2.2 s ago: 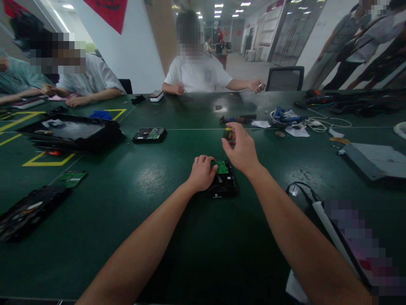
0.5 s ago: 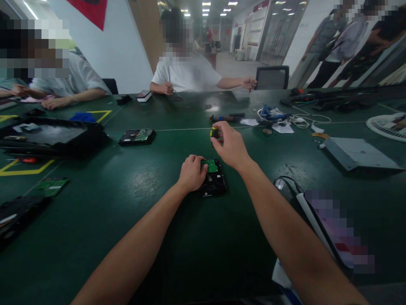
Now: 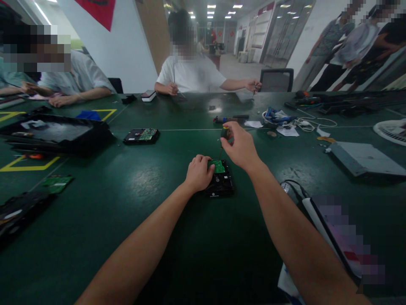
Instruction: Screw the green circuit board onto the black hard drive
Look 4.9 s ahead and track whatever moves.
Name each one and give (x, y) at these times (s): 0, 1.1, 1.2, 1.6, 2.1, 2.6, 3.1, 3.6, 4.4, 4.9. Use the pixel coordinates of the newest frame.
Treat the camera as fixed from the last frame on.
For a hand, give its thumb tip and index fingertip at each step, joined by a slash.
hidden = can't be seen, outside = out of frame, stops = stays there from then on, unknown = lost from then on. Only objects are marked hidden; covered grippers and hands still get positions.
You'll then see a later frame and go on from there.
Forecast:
yellow and black screwdriver: (225, 136) (224, 139) (222, 142) (222, 144) stops
right hand: (225, 138)/(222, 126) (223, 136)/(222, 129) (220, 137)/(221, 132) (220, 131)/(220, 136) (219, 132)/(219, 140) (220, 132)/(225, 138) (220, 129)/(216, 135) (221, 131)/(220, 140) (222, 127)/(221, 136) (220, 130)/(226, 137)

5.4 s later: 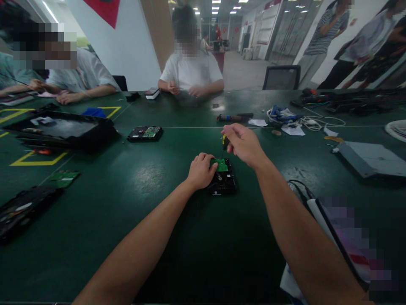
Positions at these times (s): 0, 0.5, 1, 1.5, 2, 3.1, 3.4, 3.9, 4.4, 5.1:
yellow and black screwdriver: (225, 142) (225, 145) (226, 146) (224, 143) (225, 139) (244, 151) (244, 151) (245, 152) (246, 151) (242, 153)
left hand: (216, 163)/(215, 157) (216, 163)/(215, 157) (216, 164)/(215, 158) (216, 164)/(215, 157) (216, 164)/(214, 158) (217, 162)/(213, 154) (217, 162)/(214, 156) (217, 162)/(213, 156) (211, 160)/(207, 152) (203, 174)/(204, 179)
right hand: (224, 126)/(222, 135) (225, 125)/(218, 134) (223, 128)/(223, 136) (222, 129)/(220, 134) (218, 140)/(223, 135) (239, 156)/(242, 156) (238, 155)/(242, 155) (239, 157)/(243, 156) (244, 155)/(244, 156) (239, 158)/(241, 158)

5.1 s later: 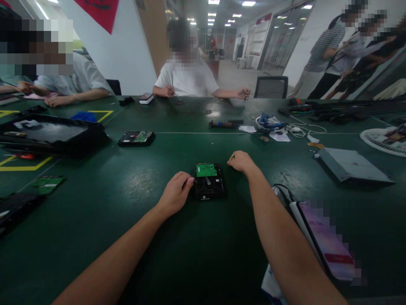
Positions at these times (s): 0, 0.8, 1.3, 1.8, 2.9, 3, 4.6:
yellow and black screwdriver: (232, 158) (233, 159) (226, 163) (222, 162) (216, 161) (217, 162) hidden
black hard drive with green circuit board: (209, 180) (209, 180) (209, 180) (209, 180) (202, 179) (203, 180) (206, 172)
left hand: (193, 179)/(194, 183) (197, 184)/(198, 185) (196, 183)/(198, 184) (195, 183)/(198, 183) (197, 187)/(188, 164) (197, 187)/(189, 165) (204, 188)/(186, 165)
right hand: (229, 162)/(231, 162) (230, 163)/(232, 163) (225, 168)/(227, 172) (221, 167)/(223, 171) (213, 166)/(213, 167) (213, 167)/(213, 168) unknown

